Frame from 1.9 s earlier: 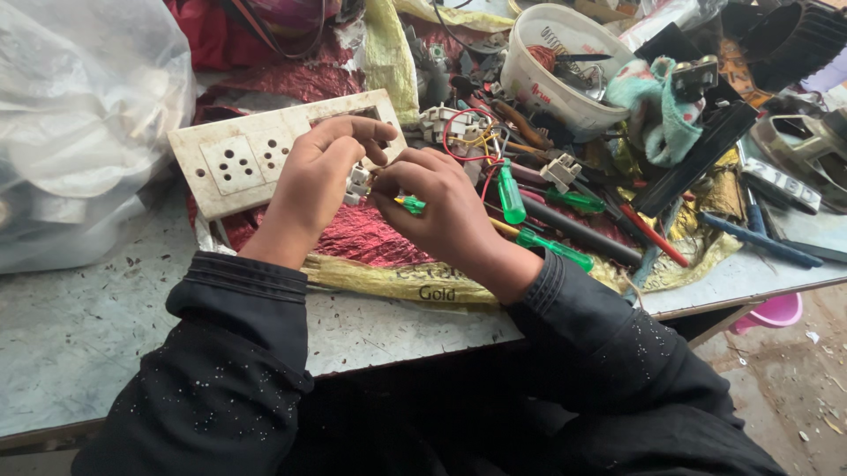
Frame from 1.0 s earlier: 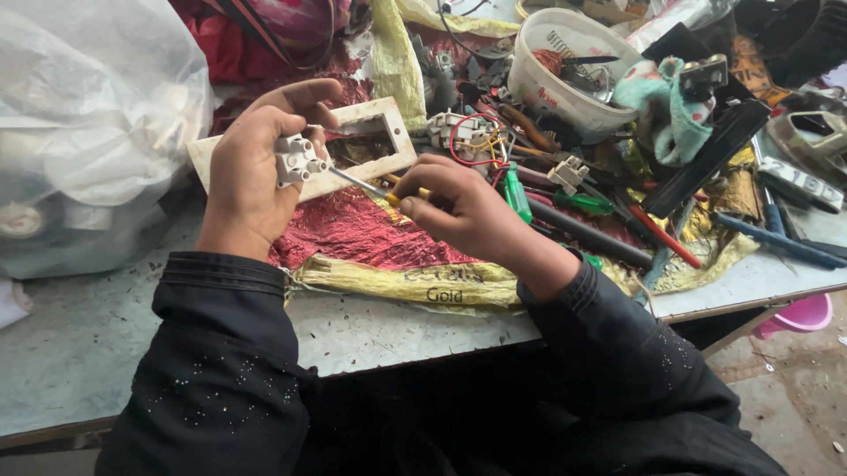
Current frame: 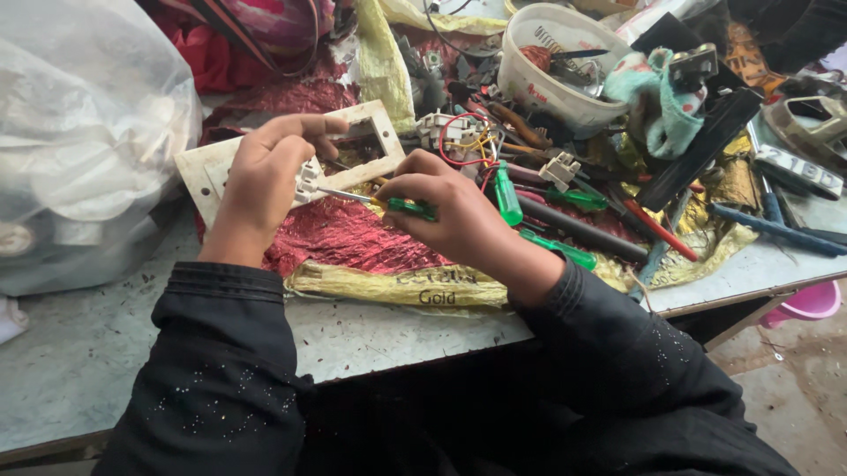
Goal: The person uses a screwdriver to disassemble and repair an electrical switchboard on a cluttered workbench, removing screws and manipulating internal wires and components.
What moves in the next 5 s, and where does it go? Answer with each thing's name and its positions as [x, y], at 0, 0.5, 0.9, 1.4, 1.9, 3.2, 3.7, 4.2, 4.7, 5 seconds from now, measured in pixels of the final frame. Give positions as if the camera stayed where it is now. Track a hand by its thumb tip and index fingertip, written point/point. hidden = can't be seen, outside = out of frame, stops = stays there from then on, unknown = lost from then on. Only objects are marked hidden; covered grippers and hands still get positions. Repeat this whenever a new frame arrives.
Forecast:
green screwdriver with yellow collar: [398, 205] [402, 206] [389, 197] [378, 194] [391, 204] [402, 196] [403, 198] [387, 200] [400, 195] [389, 200]
white socket module housing: [307, 181] [308, 175] [309, 176] [315, 178] [313, 177] [277, 167] [287, 172] [297, 178] stops
left hand: [303, 146]/[342, 129] [302, 145]/[340, 123] [299, 146]/[340, 127] [306, 146]/[343, 128] [300, 141]/[335, 124] [269, 125]/[308, 92] [278, 132]/[321, 106] [291, 145]/[329, 124] [299, 145]/[340, 127] [292, 142]/[330, 120]
right hand: [385, 222]/[379, 199] [387, 215]/[374, 190] [392, 206]/[372, 187] [395, 210]/[372, 188] [387, 221]/[393, 197] [406, 211]/[394, 183] [407, 209]/[389, 188] [393, 221]/[374, 191] [401, 202]/[380, 182] [389, 216]/[381, 189]

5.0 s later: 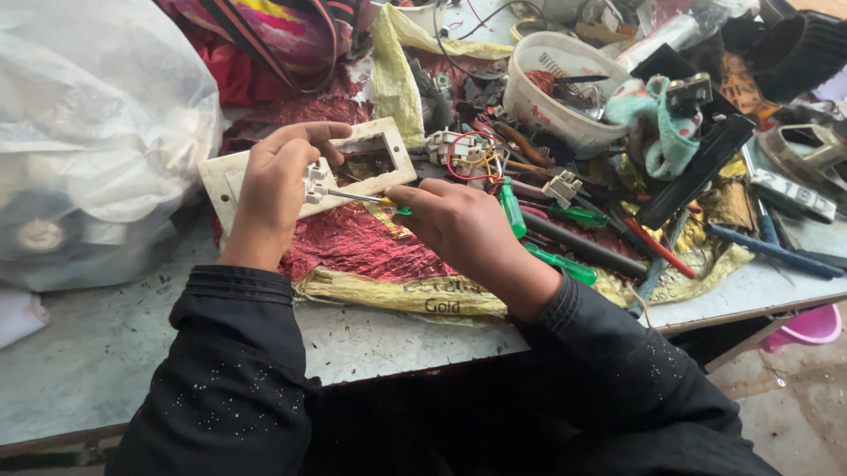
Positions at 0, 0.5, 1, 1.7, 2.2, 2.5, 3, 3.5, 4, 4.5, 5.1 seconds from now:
green screwdriver with yellow collar: [400, 206] [401, 197] [395, 199] [395, 195] [397, 196] [412, 187] [432, 188] stops
white socket module housing: [315, 182] [308, 181] [301, 179] [301, 179] [301, 179] [326, 183] [337, 180] [339, 190] [357, 218] [353, 216] [433, 163]
left hand: [309, 151]/[345, 132] [305, 150]/[343, 134] [302, 147]/[339, 129] [300, 148]/[339, 128] [300, 148]/[336, 129] [319, 163]/[351, 148] [355, 181]/[369, 154] [334, 139]/[372, 136] [366, 155]/[378, 164] [363, 160]/[369, 157] [369, 211]/[360, 193]
right hand: [398, 222]/[391, 197] [406, 209]/[397, 175] [397, 211]/[404, 191] [401, 210]/[402, 185] [406, 210]/[402, 189] [411, 201]/[413, 179] [438, 201]/[438, 171] [372, 235]/[374, 199] [378, 237]/[358, 196] [387, 222]/[371, 200] [448, 159]/[443, 141]

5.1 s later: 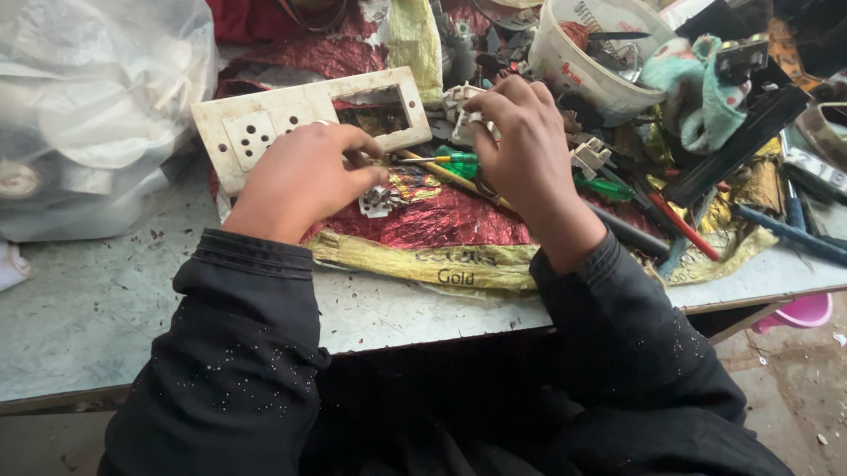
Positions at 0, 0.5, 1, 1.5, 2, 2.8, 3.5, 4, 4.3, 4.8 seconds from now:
white switchboard panel: [308, 124] [308, 124] [308, 124] [308, 124] [308, 124] [308, 124] [308, 124] [304, 124] [352, 36] outside
white socket module housing: [467, 126] [453, 118] [453, 118] [453, 118] [448, 105] [358, 62] [310, 50] outside outside outside
small white socket insert with holes: [376, 202] [376, 202] [365, 207] [402, 152] [338, 76] [326, 61] [297, 56] outside outside [313, 21]
left hand: [381, 176]/[371, 156] [361, 185]/[365, 171] [361, 167]/[354, 161] [393, 153]/[392, 150] [332, 66]/[330, 60] [315, 53]/[317, 39] [306, 61]/[300, 33] outside outside [327, 30]/outside
right hand: [471, 124]/[468, 103] [399, 218]/[383, 181] [392, 234]/[382, 214] [421, 149]/[422, 135] [437, 140]/[436, 123] [519, 67]/[491, 41] [492, 108]/[491, 91] [378, 150]/[344, 97] [447, 73]/[443, 47] [545, 12]/outside

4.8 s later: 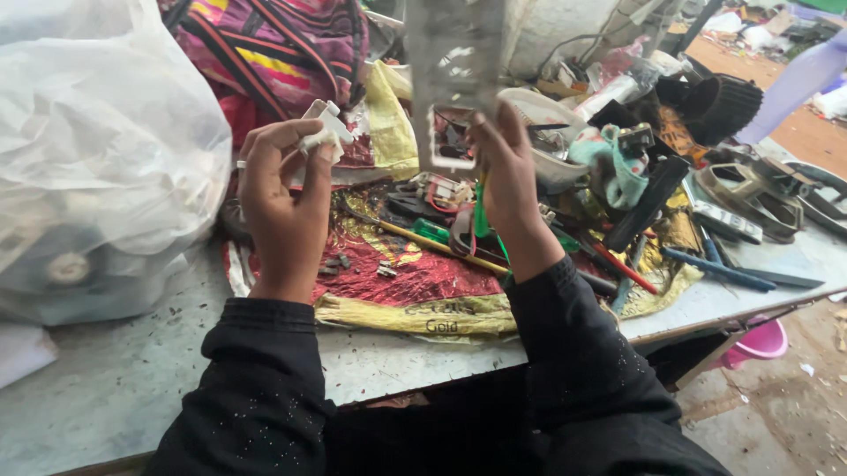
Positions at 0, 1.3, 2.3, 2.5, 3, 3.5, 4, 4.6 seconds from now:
white switchboard panel: [454, 66] outside outside outside [419, 426] hidden hidden hidden
white socket module housing: [330, 124] hidden outside outside hidden hidden hidden hidden
left hand: [327, 146]/[314, 128] [250, 240]/[229, 237] outside/[363, 451] outside/[350, 443] [278, 468]/[273, 434] [275, 464]/[271, 437] [316, 382]/[309, 365] [337, 255]/[340, 242]
right hand: [478, 121]/[481, 98] outside/[498, 460] outside/[432, 460] outside/[439, 456] [442, 390]/[432, 381] [410, 379]/[408, 377] [451, 382]/[436, 375] [394, 266]/[380, 255]

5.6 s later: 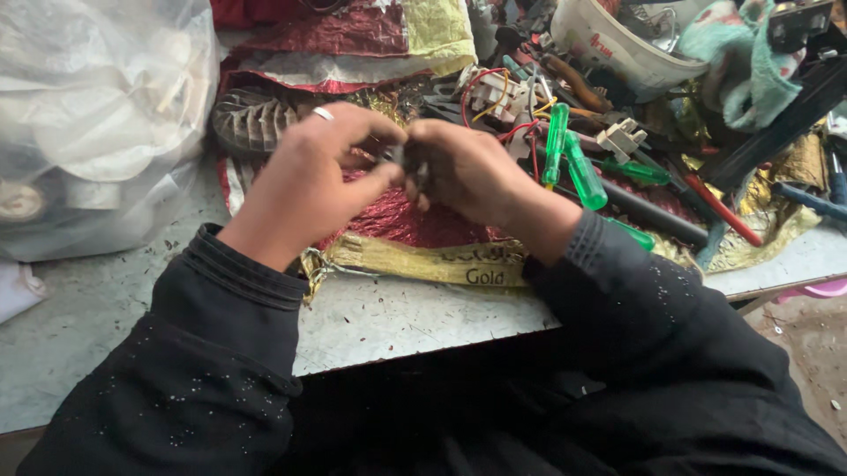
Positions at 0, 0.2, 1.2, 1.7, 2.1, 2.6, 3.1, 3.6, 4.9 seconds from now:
small metal terminal pieces: [404, 160] [413, 183] [397, 199] hidden hidden hidden hidden hidden hidden
bundle of red, yellow and black wires: [494, 106] [494, 106] [494, 106] [494, 106] [494, 106] [494, 106] [428, 79] [344, 94] [388, 139]
left hand: [394, 169]/[400, 131] [395, 163]/[390, 126] [384, 217]/[390, 196] [374, 141]/[397, 103] [334, 123]/[342, 89] [358, 155]/[364, 124] [408, 181]/[347, 24] [325, 97]/[286, 61] [329, 123]/[350, 103]
right hand: [422, 133]/[396, 151] [409, 128]/[387, 164] [403, 225]/[402, 207] [455, 124]/[457, 117] outside [542, 84]/[567, 75] [447, 127]/[445, 117] [546, 98]/[536, 85] [450, 144]/[431, 132]

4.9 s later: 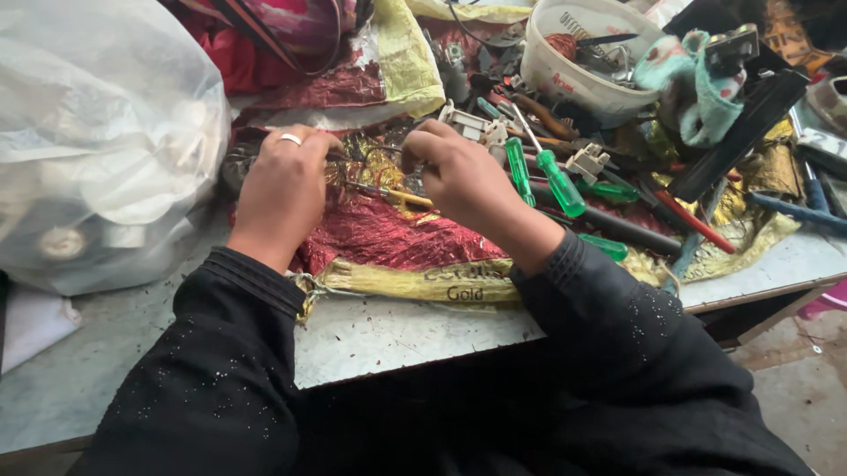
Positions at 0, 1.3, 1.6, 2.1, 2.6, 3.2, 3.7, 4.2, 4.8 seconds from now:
bundle of red, yellow and black wires: [371, 172] [400, 185] [395, 172] [395, 172] [405, 160] [407, 198] [408, 165] [431, 136] [398, 192]
left hand: [319, 163]/[335, 144] [294, 127]/[298, 123] [355, 195]/[360, 154] [353, 198]/[344, 186] [382, 175]/[394, 155] [347, 199]/[340, 195] [373, 165]/[374, 152] [356, 169]/[382, 142] [373, 142]/[365, 138]
right hand: [425, 171]/[407, 162] [415, 187]/[413, 181] [418, 173]/[422, 168] [407, 194]/[409, 172] [395, 171]/[392, 158] [420, 216]/[417, 190] [395, 179]/[394, 154] [429, 149]/[421, 137] [408, 209]/[396, 172]

